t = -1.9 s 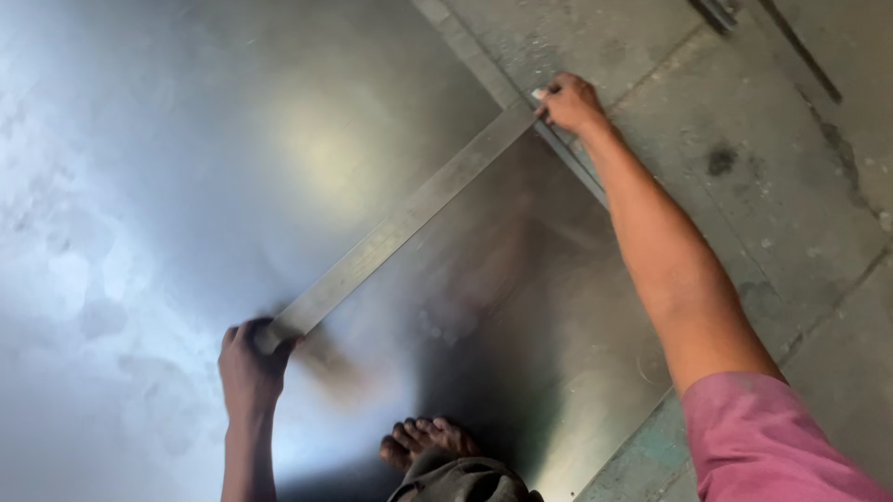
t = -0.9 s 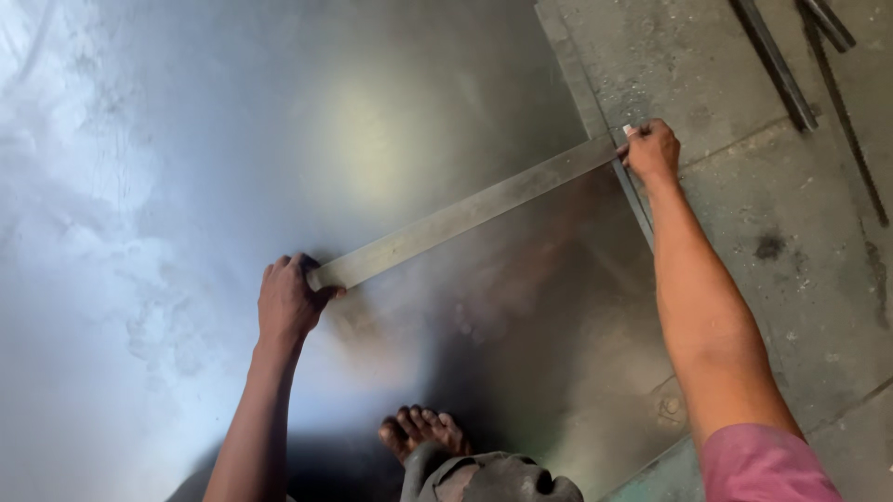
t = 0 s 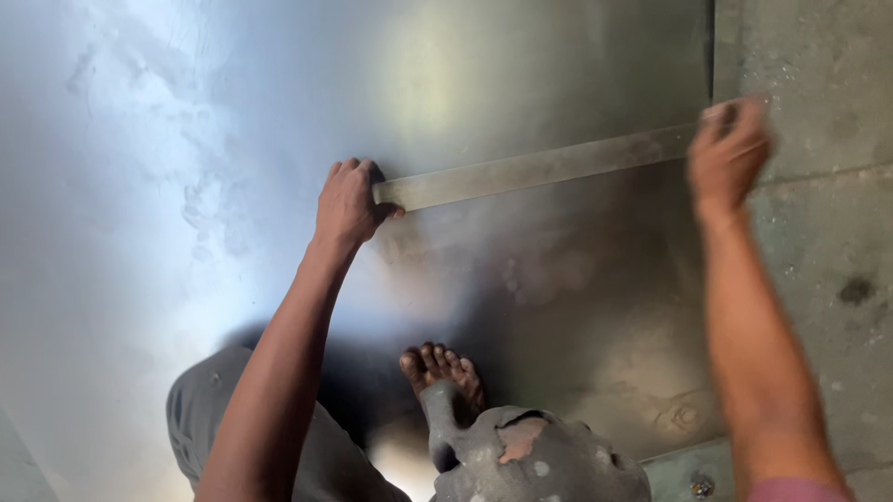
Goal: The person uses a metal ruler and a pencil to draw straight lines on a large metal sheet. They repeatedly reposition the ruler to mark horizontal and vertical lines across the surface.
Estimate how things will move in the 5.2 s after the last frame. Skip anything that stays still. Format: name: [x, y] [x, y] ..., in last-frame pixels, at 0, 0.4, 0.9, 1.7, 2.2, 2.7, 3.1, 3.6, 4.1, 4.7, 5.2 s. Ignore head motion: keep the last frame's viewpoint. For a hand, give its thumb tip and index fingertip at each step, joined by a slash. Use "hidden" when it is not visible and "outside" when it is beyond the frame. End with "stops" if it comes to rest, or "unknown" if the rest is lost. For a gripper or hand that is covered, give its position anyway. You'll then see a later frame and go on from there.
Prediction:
L-shaped metal ruler: [537, 169] [533, 169] [530, 177] [530, 170] [531, 171] [533, 171] [344, 207] stops
small yellowish marking pencil: [717, 113] [467, 206] [475, 216] [482, 254] [476, 215] [474, 207] [493, 236] [495, 245] [466, 212] [464, 214] [450, 214]
left hand: [399, 214]/[376, 187] [398, 215]/[379, 184] [400, 222]/[379, 188] [397, 218]/[377, 178] [397, 218]/[375, 182] [401, 220]/[377, 187] [254, 246]/[222, 215] [259, 244]/[230, 213] [259, 245]/[231, 215] [264, 243]/[238, 212] [264, 241]/[240, 221]
right hand: [721, 100]/[723, 111] [463, 211]/[462, 201] [471, 221]/[471, 209] [477, 260]/[479, 258] [474, 220]/[473, 208] [473, 213]/[474, 209] [494, 243]/[490, 233] [493, 252]/[492, 237] [463, 220]/[463, 207] [471, 234]/[476, 233] [447, 218]/[445, 206]

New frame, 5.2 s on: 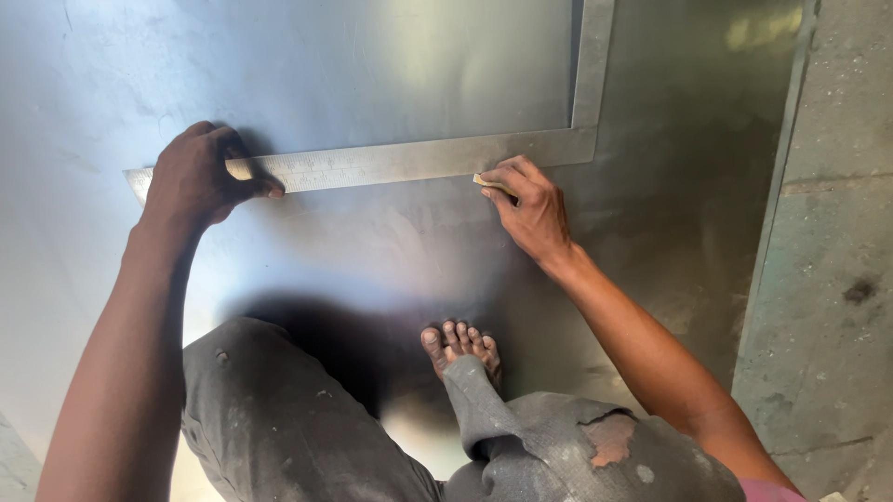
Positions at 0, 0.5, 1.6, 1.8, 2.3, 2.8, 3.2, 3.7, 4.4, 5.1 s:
small yellowish marking pencil: [490, 184] [486, 199] [478, 268] [462, 183] [472, 227] [441, 179] [437, 174] [427, 175] [412, 177] [415, 179]
left hand: [276, 196]/[249, 171] [279, 194]/[247, 165] [282, 191]/[250, 155] [280, 188]/[247, 158] [283, 188]/[248, 150] [284, 188]/[249, 155] [281, 186]/[247, 155] [282, 185]/[246, 148] [276, 184]/[242, 153] [275, 184]/[237, 155]
right hand: [486, 189]/[486, 175] [494, 221]/[491, 219] [467, 261]/[468, 250] [458, 192]/[459, 179] [473, 233]/[474, 230] [437, 184]/[436, 172] [441, 178]/[441, 174] [453, 240]/[450, 236] [416, 180]/[416, 175] [409, 183]/[410, 173]

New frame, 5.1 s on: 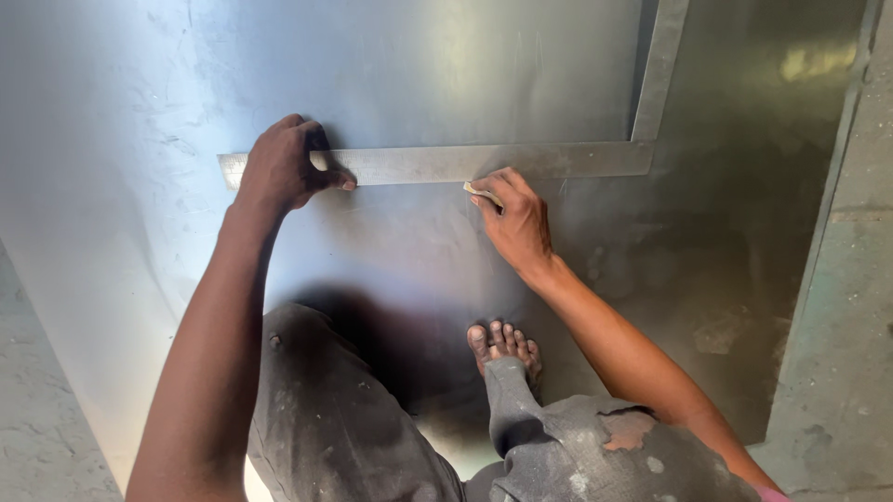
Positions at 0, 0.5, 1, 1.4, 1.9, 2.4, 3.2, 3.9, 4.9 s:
L-shaped metal ruler: [441, 165] [442, 164] [442, 166] [445, 165] [445, 167] [449, 167] [459, 167] [298, 187] [293, 202]
small yellowish marking pencil: [480, 192] [484, 245] [525, 192] [527, 188] [538, 240] [534, 241] hidden hidden hidden
left hand: [351, 189]/[322, 161] [350, 189]/[324, 160] [348, 193]/[323, 162] [349, 189]/[326, 158] [353, 192]/[328, 162] [356, 189]/[333, 160] [369, 190]/[342, 152] [138, 204]/[109, 153] [125, 234]/[107, 194]
right hand: [474, 196]/[476, 187] [480, 251]/[481, 240] [527, 196]/[526, 187] [529, 195]/[528, 189] [535, 248]/[534, 244] [532, 244]/[531, 241] [548, 201]/[551, 180] [426, 211]/[436, 200] [434, 224]/[434, 222]

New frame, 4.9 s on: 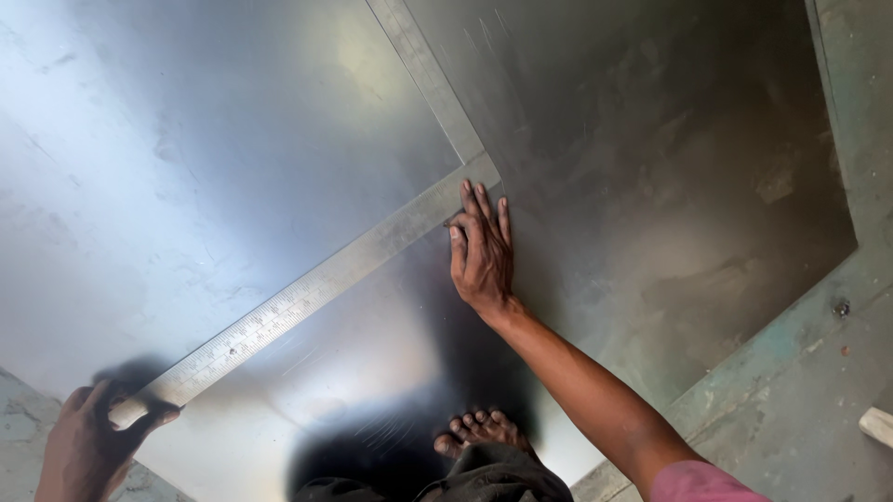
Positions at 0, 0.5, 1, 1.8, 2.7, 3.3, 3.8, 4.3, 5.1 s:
L-shaped metal ruler: [314, 289] [338, 254] [342, 247] [314, 279] [314, 271] [310, 273] stops
left hand: [177, 413]/[136, 387] [190, 369]/[159, 343] [185, 367]/[143, 325] [177, 398]/[152, 362] [190, 385]/[147, 351] [195, 387]/[157, 355] stops
right hand: [459, 231]/[455, 229] [451, 204]/[450, 197] [451, 195]/[448, 188] [460, 219]/[460, 218] [268, 354]/[256, 343] [258, 355]/[246, 347] [269, 350]/[257, 344] [264, 346]/[256, 341] [266, 342]/[253, 340]

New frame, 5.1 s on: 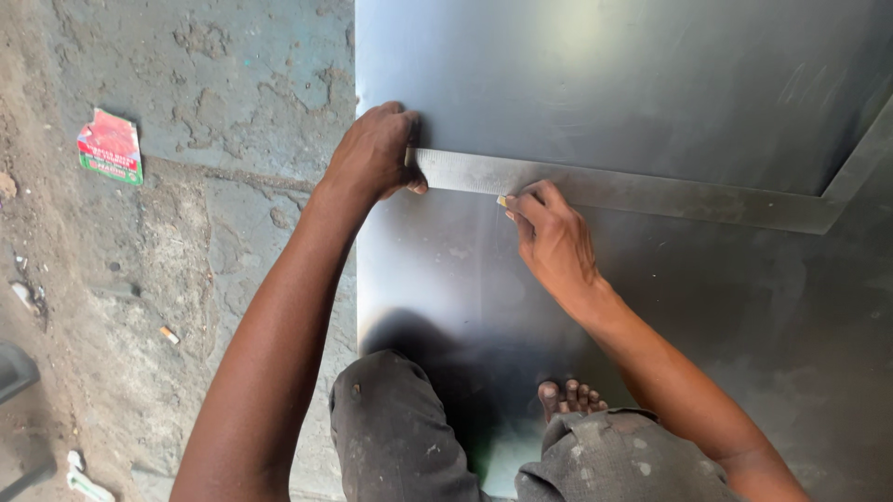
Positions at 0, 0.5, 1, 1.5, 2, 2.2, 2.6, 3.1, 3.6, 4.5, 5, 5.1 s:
L-shaped metal ruler: [586, 187] [571, 193] [248, 162] [225, 164] [276, 160] [273, 161] stops
small yellowish marking pencil: [507, 202] outside [563, 168] [598, 213] [472, 219] [414, 205] [409, 200] [410, 222] [400, 197] [392, 201] [418, 292] [415, 281]
left hand: [417, 191]/[411, 145] [416, 196]/[412, 158] [326, 200]/[292, 148] [324, 185]/[288, 162] [327, 179]/[291, 152] [328, 180]/[292, 148] [328, 178]/[294, 144] [326, 174]/[294, 141] [323, 179]/[289, 146] stops
right hand: [516, 209]/[510, 199] [887, 231]/outside [537, 182]/[560, 157] [578, 197]/[577, 178] [468, 225]/[471, 207] [413, 215]/[416, 201] [408, 211]/[409, 197] [421, 226]/[425, 225] [401, 206]/[402, 196] [394, 213]/[394, 199] [417, 295]/[410, 298] [397, 295]/[399, 288]

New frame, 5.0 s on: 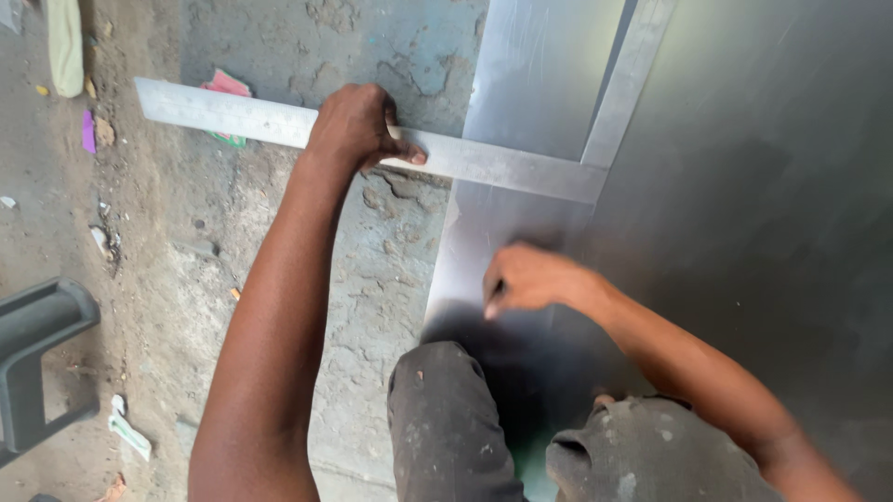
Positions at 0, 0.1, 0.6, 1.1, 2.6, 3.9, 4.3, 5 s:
L-shaped metal ruler: [371, 139] [368, 139] [368, 141] [366, 140] [587, 290] outside outside outside
small yellowish marking pencil: [498, 289] [500, 277] [489, 192] [506, 212] hidden outside outside outside
left hand: [416, 167]/[388, 128] [418, 166]/[389, 126] [417, 165]/[390, 127] [417, 164]/[390, 127] [588, 288]/[571, 268] [752, 465]/[762, 434] [749, 458]/[748, 433] [756, 459]/[748, 431]
right hand: [497, 291]/[489, 294] [481, 289]/[482, 282] [488, 206]/[492, 196] [495, 228]/[501, 216] [830, 326]/[851, 330] outside outside outside

